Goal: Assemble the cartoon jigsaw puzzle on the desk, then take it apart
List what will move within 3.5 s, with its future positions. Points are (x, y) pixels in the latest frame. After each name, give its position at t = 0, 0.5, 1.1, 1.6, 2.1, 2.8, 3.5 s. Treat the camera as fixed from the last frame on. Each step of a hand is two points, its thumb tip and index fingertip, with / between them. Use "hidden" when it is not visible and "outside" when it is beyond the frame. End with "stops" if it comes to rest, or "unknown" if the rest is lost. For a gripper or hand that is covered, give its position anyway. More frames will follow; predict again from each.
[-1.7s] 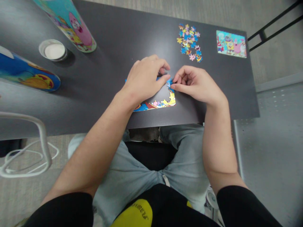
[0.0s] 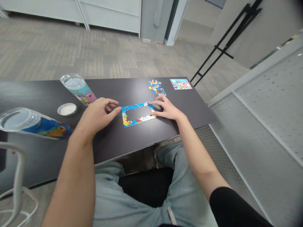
pink and white jigsaw piece: hidden (161, 90) (154, 96) (145, 108) (146, 108) stops
left hand: (121, 108)/(118, 105) (125, 105)/(123, 104) (137, 106)/(135, 105) (183, 155)/(174, 149) (184, 151)/(177, 147) stops
right hand: (150, 116)/(147, 105) (161, 91)/(162, 90) (153, 98)/(157, 95) (144, 109)/(145, 109) (145, 109)/(146, 107) (146, 109)/(147, 106) (145, 107)/(147, 106)

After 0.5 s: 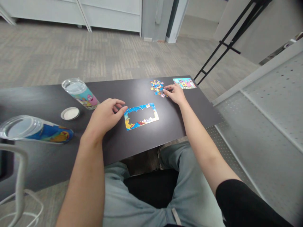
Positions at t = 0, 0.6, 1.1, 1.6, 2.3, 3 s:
pink and white jigsaw piece: (164, 90) (156, 97) (147, 110) (148, 110) stops
left hand: (127, 108)/(125, 107) (139, 108)/(137, 108) (188, 159)/(178, 153) (189, 155)/(182, 151) stops
right hand: (163, 91)/(164, 90) (156, 99)/(159, 96) (147, 111)/(148, 111) (148, 111)/(148, 109) (148, 111)/(150, 108) (147, 109)/(150, 107)

